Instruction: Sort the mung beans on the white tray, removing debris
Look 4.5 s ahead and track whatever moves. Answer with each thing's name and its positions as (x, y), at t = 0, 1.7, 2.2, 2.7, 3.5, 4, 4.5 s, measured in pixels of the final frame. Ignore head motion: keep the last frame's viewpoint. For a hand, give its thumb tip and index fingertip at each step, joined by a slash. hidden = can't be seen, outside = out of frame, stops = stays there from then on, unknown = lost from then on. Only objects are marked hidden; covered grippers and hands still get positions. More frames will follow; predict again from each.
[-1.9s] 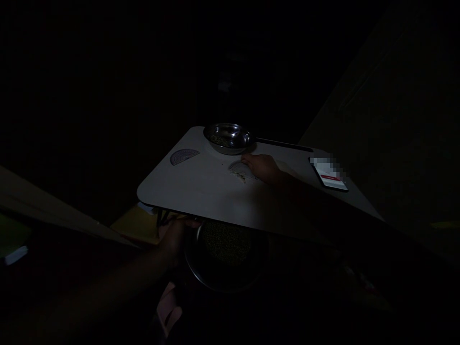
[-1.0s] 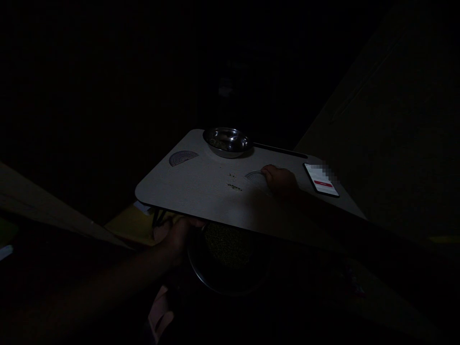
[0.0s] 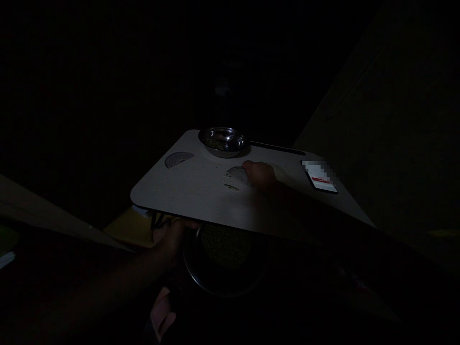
clear plastic protractor: (239, 175) (228, 197) (220, 215) (226, 196) (222, 188) (220, 188) (213, 191)
large steel bowl of mung beans: (225, 256) (218, 250) (218, 250) (218, 250) (214, 248) (210, 248) (205, 247)
left hand: (197, 229)/(200, 220) (189, 223)/(189, 220) unknown
right hand: (246, 169)/(245, 168) (234, 186)/(231, 186) (224, 205)/(220, 206) (234, 186)/(232, 186) (228, 179)/(227, 179) (229, 181)/(227, 181) (219, 180)/(215, 180)

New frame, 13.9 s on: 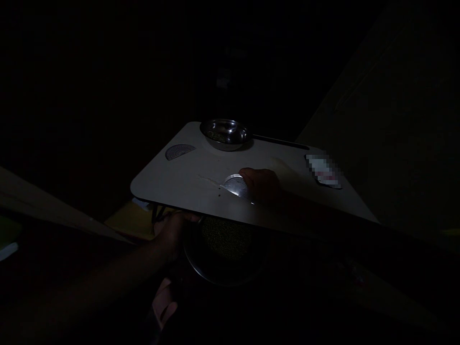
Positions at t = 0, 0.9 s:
clear plastic protractor: (239, 189) (251, 188)

